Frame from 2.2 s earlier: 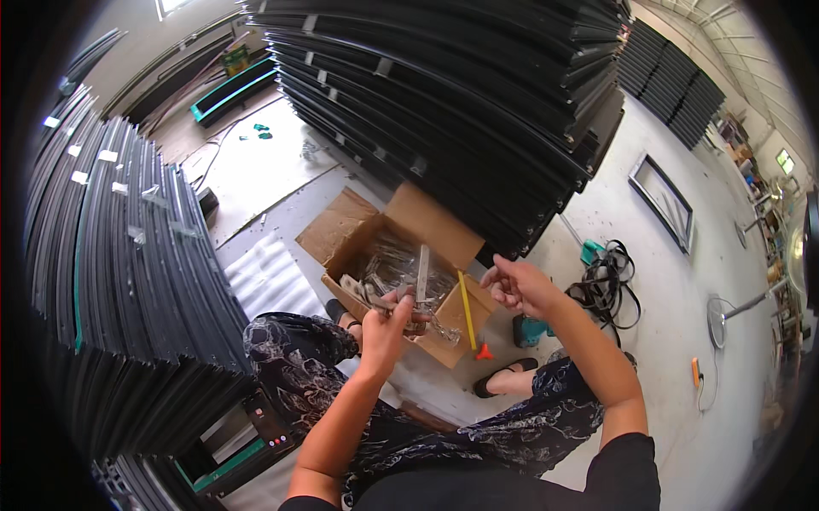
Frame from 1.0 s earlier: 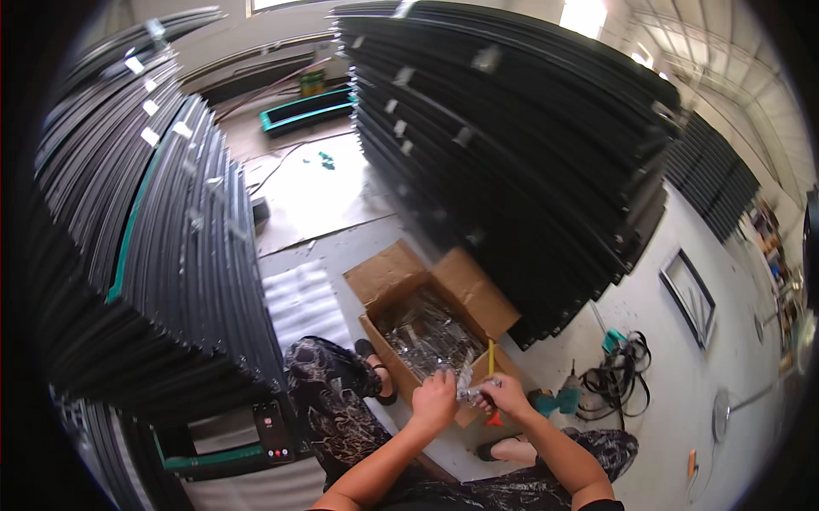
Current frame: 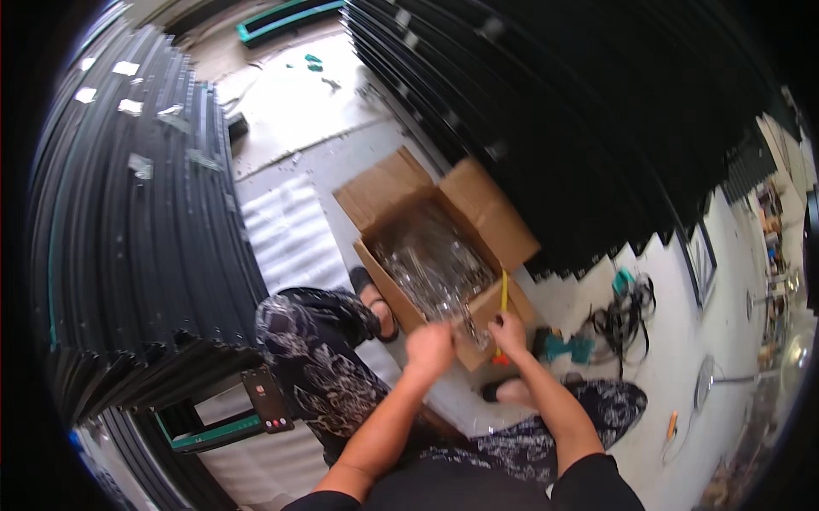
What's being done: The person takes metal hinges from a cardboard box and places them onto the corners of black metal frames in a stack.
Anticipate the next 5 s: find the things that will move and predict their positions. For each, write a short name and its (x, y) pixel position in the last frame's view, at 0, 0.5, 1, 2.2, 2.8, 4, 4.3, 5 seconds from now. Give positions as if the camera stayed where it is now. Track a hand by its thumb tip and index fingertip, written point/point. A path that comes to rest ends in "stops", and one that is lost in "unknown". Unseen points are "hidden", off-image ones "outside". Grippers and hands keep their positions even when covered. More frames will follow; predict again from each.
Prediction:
silver metal hinge: (473, 330) (454, 325) (462, 335) (457, 340) (458, 339) (464, 370) (462, 365) (520, 324)
left hand: (453, 336)/(445, 334) (435, 321)/(428, 320) (431, 311)/(427, 307) (454, 303)/(449, 301) (444, 297)/(451, 297) (467, 316)/(481, 313) (451, 305)/(458, 308) (536, 331)/(538, 307)
right hand: (490, 321)/(497, 312) (458, 331)/(470, 320) (471, 333)/(473, 336) (476, 328)/(480, 307) (483, 366)/(482, 362) (462, 341)/(460, 339) (487, 343)/(490, 345) (589, 290)/(578, 291)

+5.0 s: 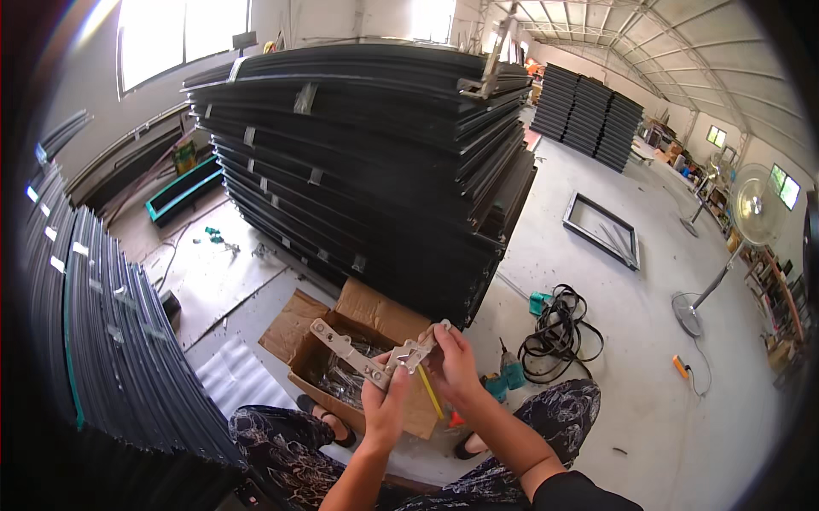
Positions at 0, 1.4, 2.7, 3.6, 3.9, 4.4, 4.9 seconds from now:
silver metal hinge: (381, 365) (426, 112) (456, 123) stops
silver metal hinge: hidden hidden hidden hidden hidden (357, 385) (371, 371)
clear plastic bag: hidden hidden hidden hidden hidden (350, 390) (360, 369)
left hand: (398, 367)/(396, 351) (441, 138)/(427, 131) (425, 38)/(446, 54) (306, 290)/(311, 289) (278, 340)/(286, 338) (255, 333)/(265, 331) (303, 346)/(303, 347)
right hand: (440, 324)/(431, 328) (444, 356)/(436, 360) (437, 392)/(432, 394) (420, 402)/(420, 403) (378, 393)/(379, 390) (367, 395)/(371, 391) (386, 391)/(386, 391)

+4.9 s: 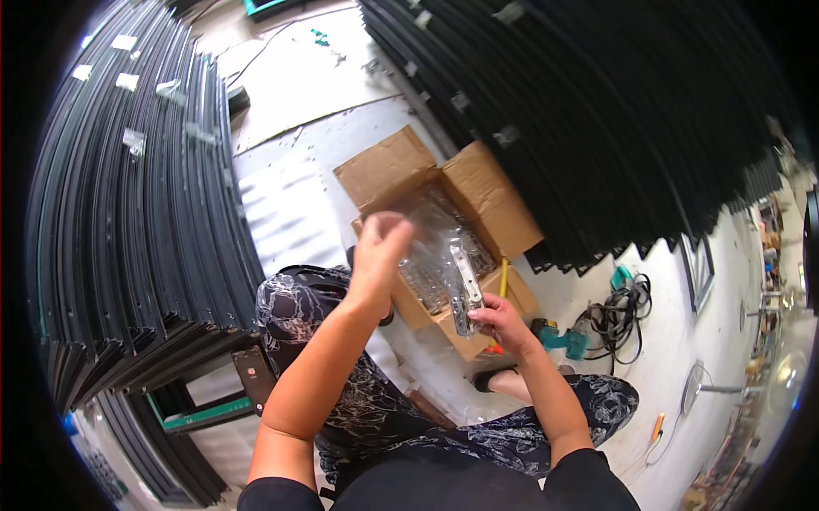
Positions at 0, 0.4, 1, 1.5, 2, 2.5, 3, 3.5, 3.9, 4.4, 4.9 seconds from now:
silver metal hinge: (466, 277) (482, 339) (465, 333) (489, 333) (496, 344) (480, 342) (500, 343) (478, 328) (423, 291) (440, 297) (440, 301)
clear plastic bag: (454, 268) (477, 317) (462, 321) (483, 320) (489, 338) (476, 332) (501, 322) (484, 327) (477, 297) (464, 307) hidden
left hand: (409, 222)/(404, 218) (485, 293)/(487, 295) (442, 275)/(490, 285) (465, 286)/(480, 289) (475, 314)/(477, 318) (466, 304)/(466, 309) (477, 309)/(480, 303) (454, 293)/(457, 283) (392, 263)/(396, 264) (415, 264)/(418, 266) (418, 269)/(421, 269)
right hand: (472, 310)/(470, 308) (485, 372)/(499, 359) (475, 361)/(458, 352) (492, 358)/(501, 348) (504, 371)/(514, 356) (480, 359)/(485, 352) (499, 368)/(501, 353) (492, 354)/(487, 349) (477, 316)/(482, 320) (467, 311)/(481, 304) (465, 324)/(478, 316)

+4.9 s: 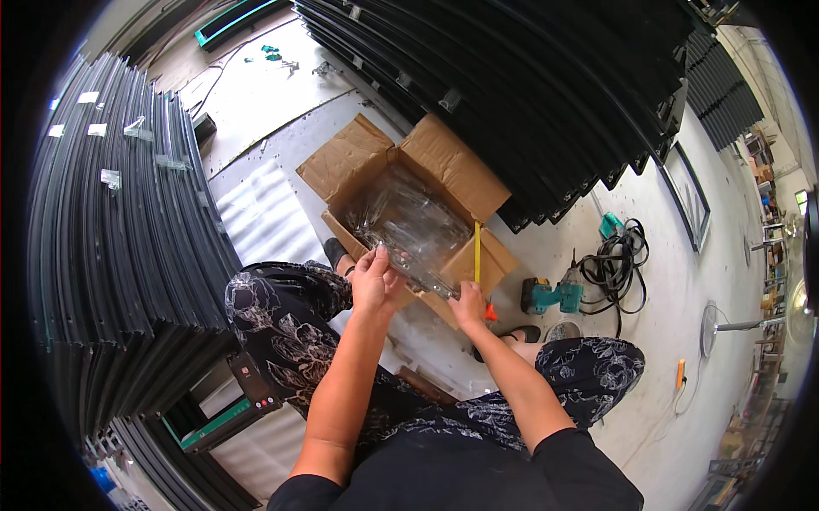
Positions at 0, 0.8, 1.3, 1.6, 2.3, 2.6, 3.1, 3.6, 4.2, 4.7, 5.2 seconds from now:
silver metal hinge: (416, 275) (453, 293) (455, 285) (455, 284) (475, 255) (465, 270) (506, 286) (487, 281) (451, 254) (300, 125) (242, 97)
left hand: (380, 243)/(385, 244) (446, 282)/(448, 276) (449, 286)/(454, 280) (452, 287)/(454, 284) (448, 277)/(448, 263) (439, 288)/(441, 269) (464, 301)/(458, 300) (448, 285)/(450, 282) (449, 262)/(443, 246) (289, 134)/(305, 142) (331, 200)/(351, 210)
right hand: (451, 296)/(462, 286) (456, 298)/(445, 303) (459, 300)/(451, 308) (469, 295)/(459, 305) (508, 266)/(500, 251) (508, 259)/(489, 256) (543, 242)/(521, 210) (514, 207)/(505, 225) (468, 208)/(462, 198) (491, 278)/(493, 273) (466, 278)/(476, 271)

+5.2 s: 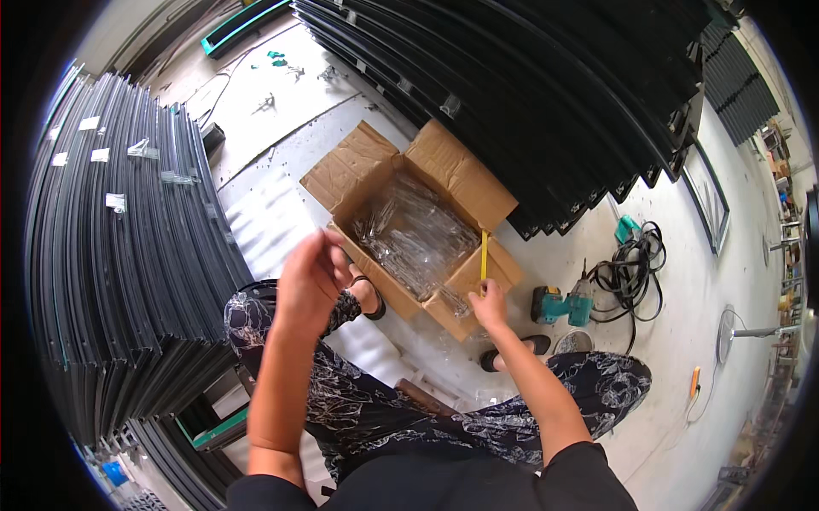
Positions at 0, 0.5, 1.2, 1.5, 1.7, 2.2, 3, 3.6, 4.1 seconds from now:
silver metal hinge: (454, 301) (442, 299) (422, 334) (410, 309) (409, 312) (403, 310) (371, 294) (348, 276) (380, 280)
clear plastic bag: (452, 299) (443, 289) (424, 330) (420, 335) (429, 336) (417, 345) (394, 334) (473, 382) hidden
left hand: (316, 229)/(336, 238) (378, 265)/(383, 267) (409, 280)/(414, 279) (381, 266)/(386, 265) (377, 267)/(382, 267) (382, 265)/(385, 264) (341, 252)/(345, 253) (302, 250)/(306, 249) (364, 263)/(363, 261)
right hand: (471, 289)/(482, 281) (435, 309)/(438, 301) (435, 319)/(431, 323) (438, 334)/(445, 335) (447, 359)/(454, 359) (415, 298)/(424, 261) (405, 339)/(409, 347) (492, 379)/(497, 369) (389, 298)/(394, 281)

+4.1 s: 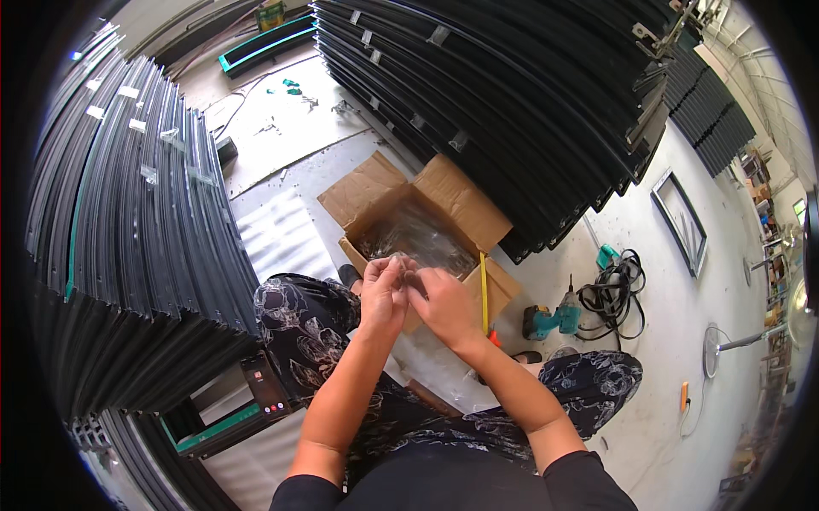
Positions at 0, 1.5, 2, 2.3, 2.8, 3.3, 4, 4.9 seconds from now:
silver metal hinge: (407, 271) (439, 274) (517, 228) (573, 170) (631, 46) (639, 58) (645, 52) (652, 76)
left hand: (394, 257)/(391, 256) (400, 245)/(398, 241) (537, 207)/(537, 211) (593, 152)/(590, 148) (651, 53)/(628, 61) (656, 43)/(638, 34) (659, 27)/(645, 23) (621, 4)/outside
right hand: (413, 288)/(418, 274) (522, 241)/(507, 246) (566, 214)/(556, 219) (614, 188)/(600, 180) (551, 261)/(547, 258) (534, 277)/(528, 273) (503, 304)/(497, 302) (478, 311)/(472, 312)

